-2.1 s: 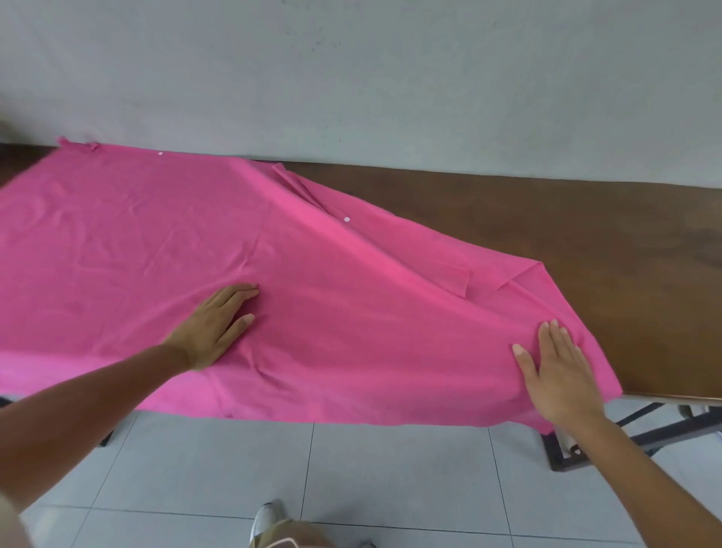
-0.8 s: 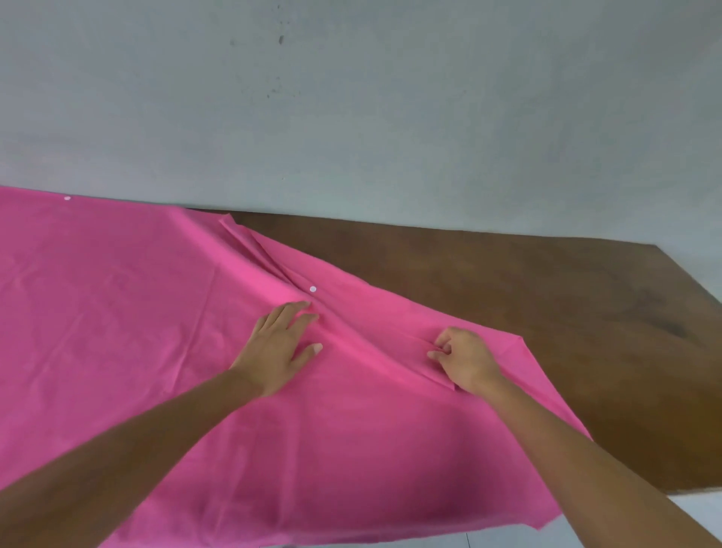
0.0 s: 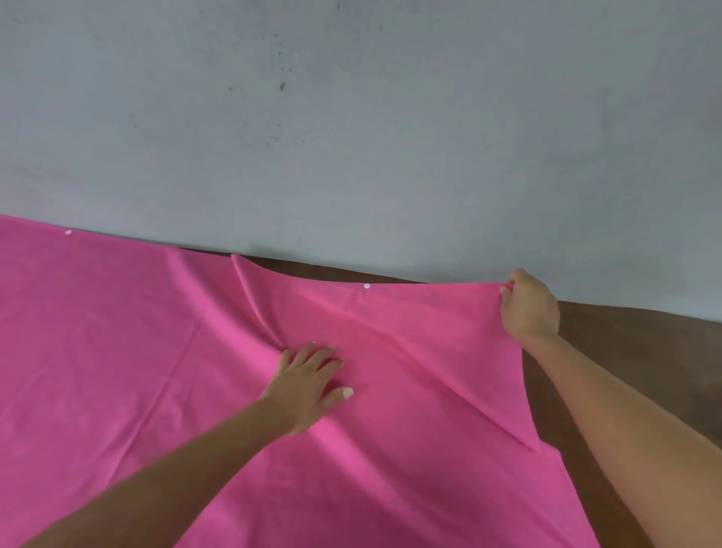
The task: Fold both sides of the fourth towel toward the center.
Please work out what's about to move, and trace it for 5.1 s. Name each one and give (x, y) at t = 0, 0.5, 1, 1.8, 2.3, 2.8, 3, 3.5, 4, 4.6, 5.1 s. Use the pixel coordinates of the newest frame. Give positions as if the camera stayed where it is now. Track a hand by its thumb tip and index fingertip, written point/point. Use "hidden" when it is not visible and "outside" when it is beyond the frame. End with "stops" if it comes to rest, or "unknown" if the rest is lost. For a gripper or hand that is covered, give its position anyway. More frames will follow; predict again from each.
large pink towel with white snaps: (248, 384) (273, 363) (283, 359) (385, 434) (385, 434) (385, 434) (385, 434) (421, 462) (400, 493) (279, 459) (190, 451)
left hand: (348, 387)/(343, 354) (353, 333)/(339, 303) (368, 317)/(356, 290) (437, 389)/(432, 343) (499, 513)/(517, 455) (539, 440)/(533, 427) (550, 408)/(558, 408) (532, 402)/(547, 415) (493, 397)/(499, 407) (390, 386)/(391, 393) (334, 367)/(347, 365)
right hand: (508, 288)/(511, 289) (449, 330)/(466, 313) (465, 320)/(479, 306) (530, 445)/(541, 415) outside outside outside outside outside outside outside

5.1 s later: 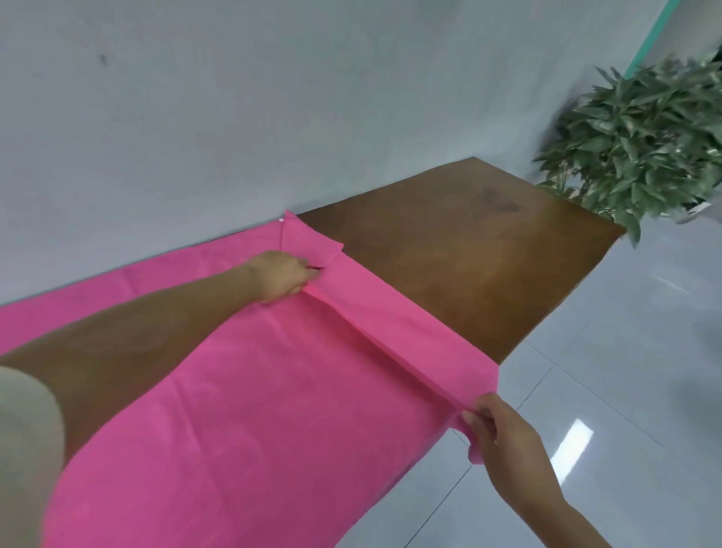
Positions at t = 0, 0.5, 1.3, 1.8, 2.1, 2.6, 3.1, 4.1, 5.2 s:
large pink towel with white snaps: (254, 379) (162, 518) outside outside hidden hidden hidden outside outside
left hand: (302, 281)/(307, 277) (198, 296)/(208, 292) outside outside unknown
right hand: (469, 416)/(472, 430) (414, 523)/(424, 544) outside outside unknown

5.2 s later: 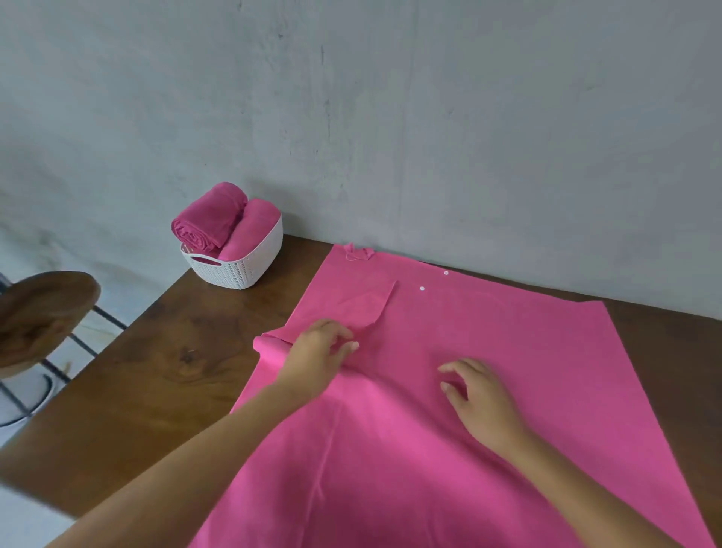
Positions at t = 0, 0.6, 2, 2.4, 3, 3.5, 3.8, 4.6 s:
large pink towel with white snaps: (446, 407) (419, 357) (391, 311) (397, 320) (417, 358) (421, 358) (418, 379) (417, 426)
left hand: (356, 345)/(349, 343) (317, 290)/(313, 291) (338, 239)/(337, 242) (329, 244)/(328, 246) (328, 249)/(329, 251) (323, 245)/(323, 248) (321, 246)/(320, 246) (303, 281)/(305, 282)
right hand: (446, 386)/(439, 373) (390, 301)/(387, 273) (370, 235)/(359, 233) (411, 229)/(407, 221) (488, 303)/(484, 287) (495, 310)/(500, 311) (509, 366)/(515, 368) (557, 346)/(571, 351)

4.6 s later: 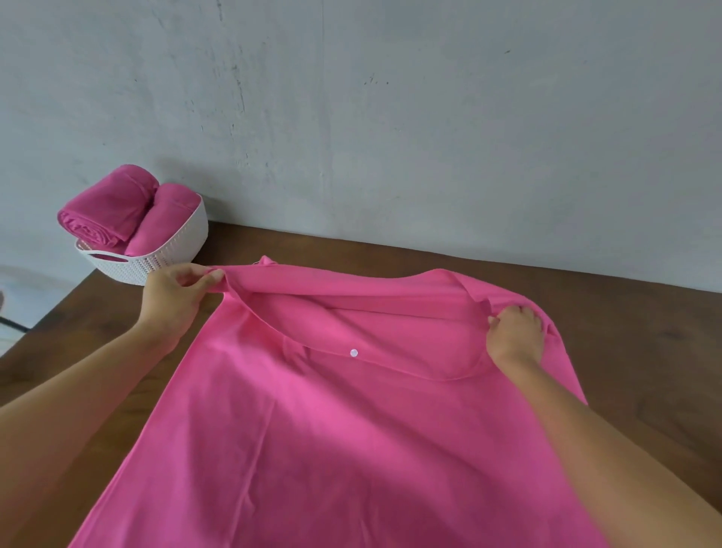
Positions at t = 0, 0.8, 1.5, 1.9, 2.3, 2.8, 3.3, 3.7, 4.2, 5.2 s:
large pink towel with white snaps: (350, 418) (333, 504) outside outside outside outside outside outside outside (425, 544)
left hand: (222, 274)/(223, 276) (150, 311)/(150, 313) (63, 419)/(62, 421) (20, 466)/(20, 465) outside outside outside outside (84, 535)/(90, 541) (206, 408)/(207, 411)
right hand: (493, 319)/(506, 322) (610, 441)/(571, 400) outside outside outside outside outside outside outside (667, 475)/(658, 465)

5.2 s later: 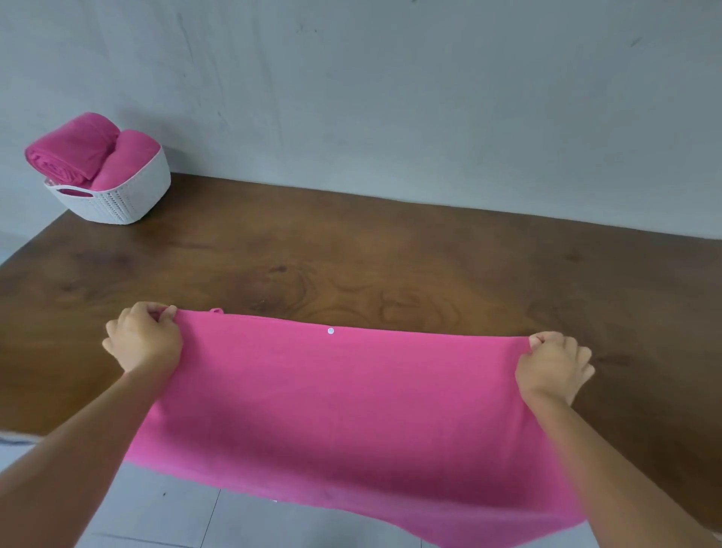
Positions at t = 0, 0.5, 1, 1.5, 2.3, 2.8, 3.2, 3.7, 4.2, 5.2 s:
large pink towel with white snaps: (350, 412) (350, 376) (351, 319) (354, 283) (355, 273) (341, 313) (341, 313) (341, 313) (341, 313) (371, 320)
left hand: (166, 311)/(168, 316) (196, 262)/(196, 266) (221, 218)/(222, 222) (236, 189)/(237, 192) (246, 179)/(242, 181) (287, 221)/(279, 211) (321, 252)/(316, 231) (324, 255)/(318, 234) (410, 291)/(412, 275) (508, 301)/(503, 293)
right hand: (540, 351)/(535, 346) (520, 296)/(516, 289) (506, 251)/(503, 249) (496, 223)/(495, 222) (489, 209)/(497, 212) (461, 244)/(481, 238) (464, 292)/(489, 278) (489, 382)/(512, 354) (514, 420)/(528, 392) (551, 481)/(555, 492)

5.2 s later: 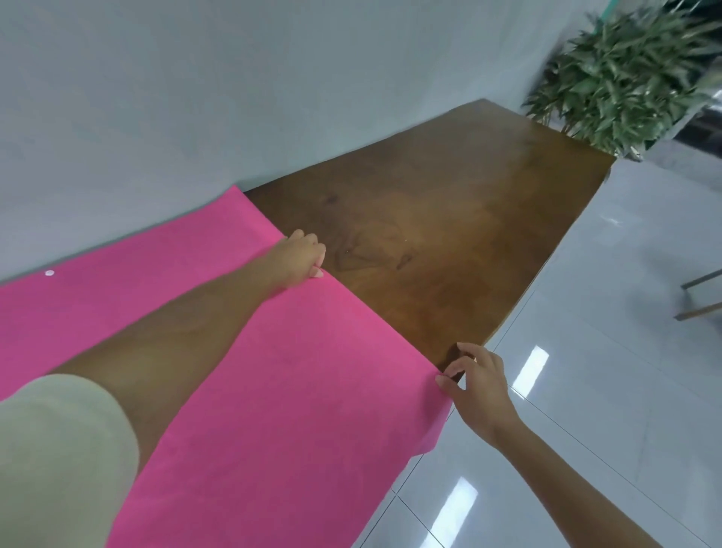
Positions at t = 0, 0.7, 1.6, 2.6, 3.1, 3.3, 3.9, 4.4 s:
large pink towel with white snaps: (214, 390) (169, 475) outside outside outside outside outside outside
left hand: (319, 270)/(312, 268) (237, 293)/(226, 294) (6, 410)/outside outside outside outside outside outside
right hand: (436, 376)/(443, 381) (420, 451)/(421, 455) outside outside outside outside outside outside

